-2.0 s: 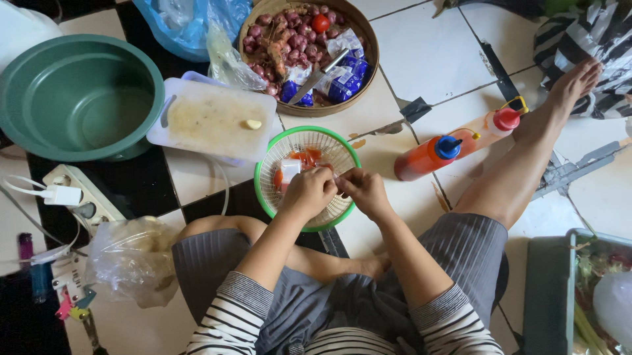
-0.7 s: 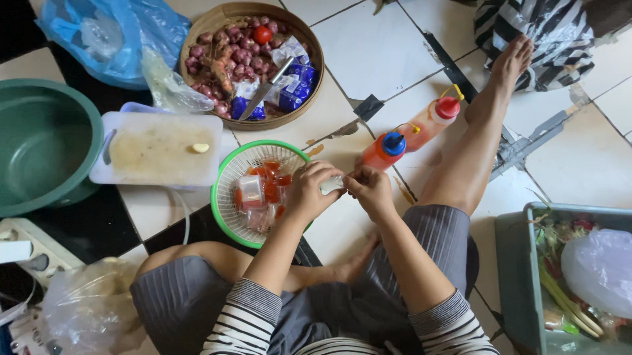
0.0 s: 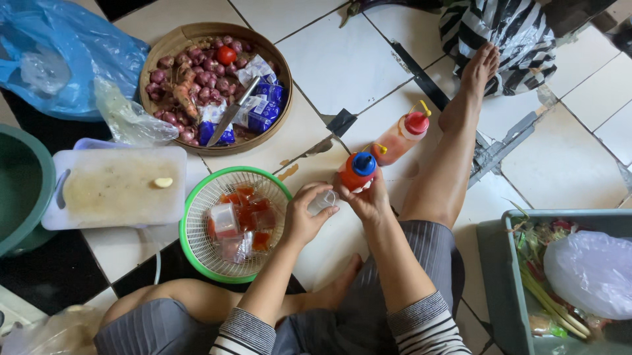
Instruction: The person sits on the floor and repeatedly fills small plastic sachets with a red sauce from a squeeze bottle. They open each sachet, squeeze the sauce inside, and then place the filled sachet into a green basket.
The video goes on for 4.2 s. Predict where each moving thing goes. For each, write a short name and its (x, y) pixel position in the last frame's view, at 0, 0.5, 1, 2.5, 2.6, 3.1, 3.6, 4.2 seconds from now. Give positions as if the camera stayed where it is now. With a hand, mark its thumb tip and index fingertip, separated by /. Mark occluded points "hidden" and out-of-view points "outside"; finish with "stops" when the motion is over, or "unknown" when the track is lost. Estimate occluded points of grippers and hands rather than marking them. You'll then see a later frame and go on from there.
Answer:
blue-capped red sauce squeeze bottle: (357, 171) (368, 167) (330, 170) (309, 175) (309, 175) (310, 175) (316, 173) (340, 190)
small clear plastic sachet: (323, 201) (285, 208) (265, 217) (260, 220) (260, 220) (259, 221) (258, 220) (278, 215)
left hand: (338, 208)/(332, 186) (304, 216)/(292, 196) (281, 218)/(267, 200) (281, 218)/(264, 201) (281, 218)/(264, 201) (279, 218)/(263, 202) (278, 220)/(262, 203) (275, 222)/(282, 198)
right hand: (375, 159)/(360, 180) (362, 168)/(366, 159) (315, 180)/(338, 163) (289, 179)/(319, 161) (289, 179)/(319, 160) (290, 178)/(320, 160) (298, 173)/(326, 160) (341, 171)/(329, 183)

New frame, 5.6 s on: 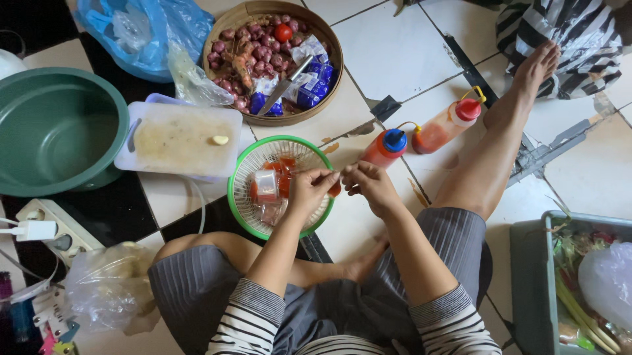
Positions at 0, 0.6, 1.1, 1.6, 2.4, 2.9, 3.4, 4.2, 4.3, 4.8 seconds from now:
small clear plastic sachet: (335, 185) (340, 178) (346, 183) (339, 184) (330, 183) (317, 189) (286, 210) stops
small clear plastic sachet: hidden hidden hidden hidden hidden hidden (298, 184) (288, 185) (292, 187) (292, 200)
left hand: (342, 175)/(338, 174) (345, 174)/(341, 172) (344, 175)/(342, 179) (338, 172)/(337, 175) (331, 171)/(329, 175) (314, 176)/(310, 179) (298, 180)/(298, 180) (265, 178)/(265, 177) (272, 189)/(271, 186) (286, 199)/(283, 195)
right hand: (345, 168)/(345, 175) (348, 171)/(349, 173) (350, 172)/(351, 174) (348, 172)/(348, 174) (335, 175)/(334, 175) (326, 178)/(326, 178) (300, 179)/(300, 181) (307, 179)/(309, 179) (297, 186)/(297, 182) (304, 199)/(302, 187)

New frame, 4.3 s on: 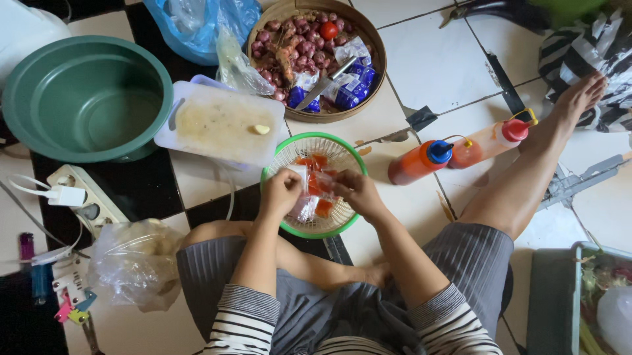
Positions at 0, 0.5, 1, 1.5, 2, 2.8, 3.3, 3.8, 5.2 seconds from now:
small clear plastic sachet: (324, 183) (320, 196) (325, 193) (335, 189) stops
left hand: (303, 183)/(302, 180) (313, 194)/(310, 190) (321, 191)/(317, 186) (336, 189)/(332, 184) (333, 185)/(333, 186) (333, 182)/(334, 183) (332, 187)/(332, 187) (331, 190)/(329, 193) (334, 195)/(332, 176)
right hand: (331, 183)/(331, 179) (334, 196)/(332, 185) (336, 190)/(338, 187) (339, 187)/(338, 183) (334, 193)/(335, 188) (334, 188)/(345, 181) (334, 190)/(346, 179) (340, 187)/(346, 184) (339, 186)/(341, 183)

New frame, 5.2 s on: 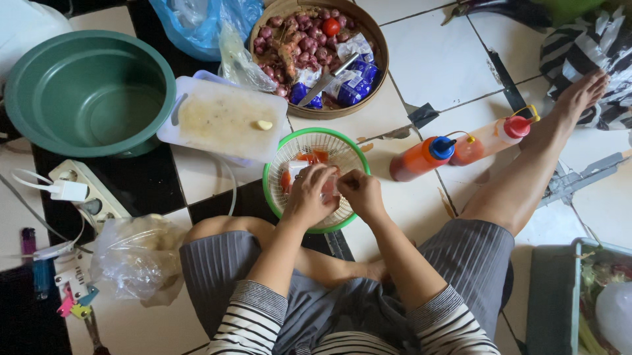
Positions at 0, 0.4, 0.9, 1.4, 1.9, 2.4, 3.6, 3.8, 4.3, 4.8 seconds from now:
blue-capped red sauce squeeze bottle: (421, 158) (421, 158) (421, 158) (421, 158) (413, 160) (432, 156) (404, 150) stops
small clear plastic sachet: (331, 186) (332, 187) (341, 183) (394, 175) (391, 173) (350, 181) (338, 185) stops
left hand: (334, 192)/(332, 173) (335, 191)/(335, 178) (347, 191)/(350, 172) (407, 185)/(402, 163) (406, 182)/(397, 163) (364, 189)/(353, 169) (356, 186)/(347, 169) stops
right hand: (339, 184)/(341, 181) (340, 184)/(340, 181) (349, 178)/(351, 177) (430, 173)/(418, 179) (428, 155)/(410, 177) (429, 159)/(429, 151) (392, 147)/(422, 136) (389, 149)/(419, 136) (392, 149)/(421, 138) (394, 146)/(425, 136)

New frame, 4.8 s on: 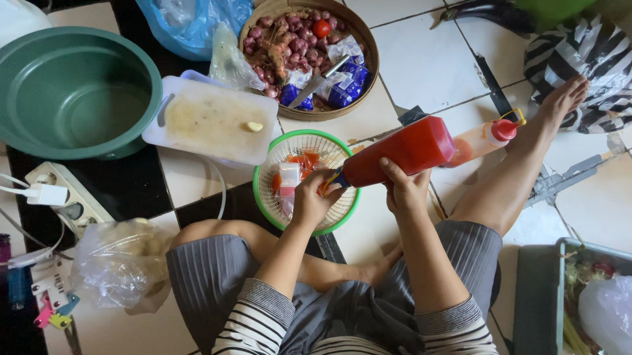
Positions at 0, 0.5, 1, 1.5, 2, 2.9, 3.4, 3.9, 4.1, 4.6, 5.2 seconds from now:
blue-capped red sauce squeeze bottle: (395, 154) (398, 153) (410, 157) (402, 174) (404, 166) (404, 166) (404, 166) (404, 166) (405, 165) (422, 161) (411, 157)
small clear plastic sachet: (326, 187) (326, 187) (325, 189) (334, 181) (337, 189) (341, 187) (346, 186) (352, 182) (348, 182) (337, 190) (331, 189)
left hand: (345, 190)/(336, 171) (345, 188)/(334, 171) (337, 178)/(321, 167) (325, 170)/(328, 169) (331, 175)/(330, 172) (351, 189)/(344, 166) (355, 195)/(351, 173) (364, 189)/(358, 170) (362, 191)/(354, 171) (348, 189)/(343, 172) (339, 189)/(336, 170)
right hand: (383, 149)/(413, 139) (387, 146)/(417, 139) (416, 147)/(419, 150) (407, 159)/(382, 169) (359, 174)/(355, 174) (348, 180)/(348, 185) (352, 181)/(355, 189) (411, 179)/(391, 184) (419, 163)/(393, 178) (420, 163)/(428, 153) (401, 159)/(427, 150)

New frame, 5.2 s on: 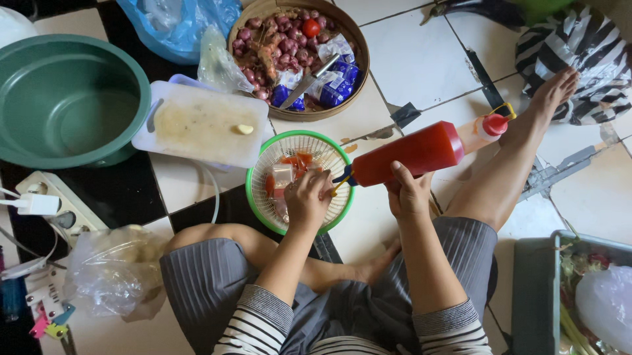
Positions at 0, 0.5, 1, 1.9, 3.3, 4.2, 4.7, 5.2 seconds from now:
blue-capped red sauce squeeze bottle: (403, 156) (393, 156) (394, 156) (400, 166) stops
small clear plastic sachet: (325, 190) (325, 190) (324, 189) (336, 179) (325, 195) (327, 198) (328, 197) (331, 194)
left hand: (333, 190)/(329, 171) (334, 191)/(328, 171) (333, 192)/(327, 172) (332, 171)/(331, 173) (327, 186)/(322, 188) (326, 192)/(322, 192) (323, 189)/(320, 191) (333, 196)/(330, 189)
right hand: (394, 158)/(420, 148) (378, 156)/(411, 143) (383, 156)/(413, 146) (407, 161)/(380, 173) (328, 189)/(328, 188) (326, 191)/(326, 190) (335, 188)/(335, 190) (331, 196)/(334, 195)

